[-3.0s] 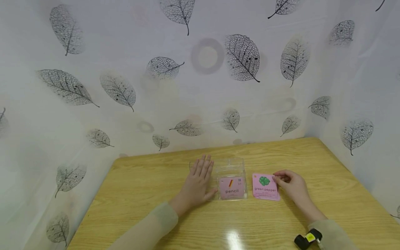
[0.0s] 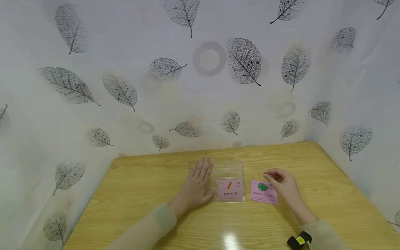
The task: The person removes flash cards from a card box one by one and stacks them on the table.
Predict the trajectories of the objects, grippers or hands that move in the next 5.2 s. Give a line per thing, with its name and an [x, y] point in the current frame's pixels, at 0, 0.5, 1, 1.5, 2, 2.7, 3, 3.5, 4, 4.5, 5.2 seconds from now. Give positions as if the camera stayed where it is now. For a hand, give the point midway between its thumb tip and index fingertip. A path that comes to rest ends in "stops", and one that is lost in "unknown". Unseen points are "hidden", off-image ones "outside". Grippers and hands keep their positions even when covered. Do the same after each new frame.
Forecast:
right hand: [265, 175] [261, 175] [257, 175] [253, 176] [251, 178] [246, 180] [244, 180] [242, 181] stops

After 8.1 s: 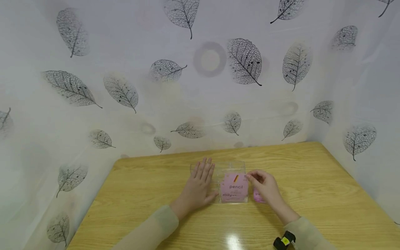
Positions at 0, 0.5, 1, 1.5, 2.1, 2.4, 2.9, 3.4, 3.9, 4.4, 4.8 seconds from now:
pink pencil flash card: [236, 185] [238, 183] [241, 184] [244, 184] [248, 184] [250, 183] [253, 183] [256, 184] [260, 183] [262, 185] [263, 186]
right hand: [247, 177] [248, 175] [252, 176] [255, 175] [258, 175] [260, 175] [263, 174] [267, 175] [271, 175] [273, 176] [273, 178]

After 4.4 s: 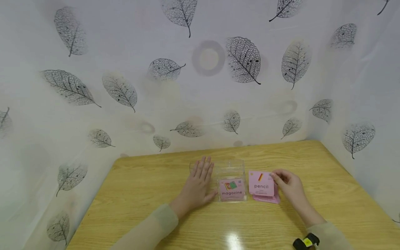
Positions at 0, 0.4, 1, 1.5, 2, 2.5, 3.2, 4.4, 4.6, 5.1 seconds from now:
pink pencil flash card: [261, 183] [262, 185] [263, 186] [264, 187] [264, 188] [265, 188] [260, 193] stops

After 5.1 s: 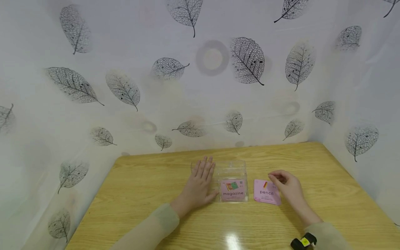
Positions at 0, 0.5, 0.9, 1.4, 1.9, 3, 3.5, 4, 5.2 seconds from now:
right hand: [270, 176] [268, 176] [265, 176] [260, 176] [257, 178] [251, 180] [249, 181] [246, 182] [243, 184]

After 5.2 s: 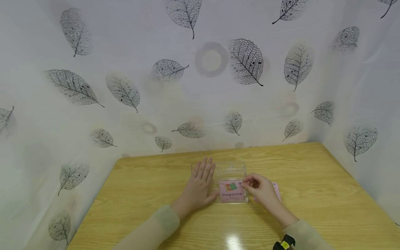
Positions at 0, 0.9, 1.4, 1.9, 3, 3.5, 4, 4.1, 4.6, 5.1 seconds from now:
pink magazine flash card: [232, 191] [232, 191] [233, 191] [234, 191] [235, 187] [236, 185] [238, 183] [238, 182] [240, 182] [242, 182]
right hand: [243, 184] [242, 184] [243, 183] [243, 182] [246, 178] [247, 176] [249, 175] [249, 174] [251, 174] [253, 174]

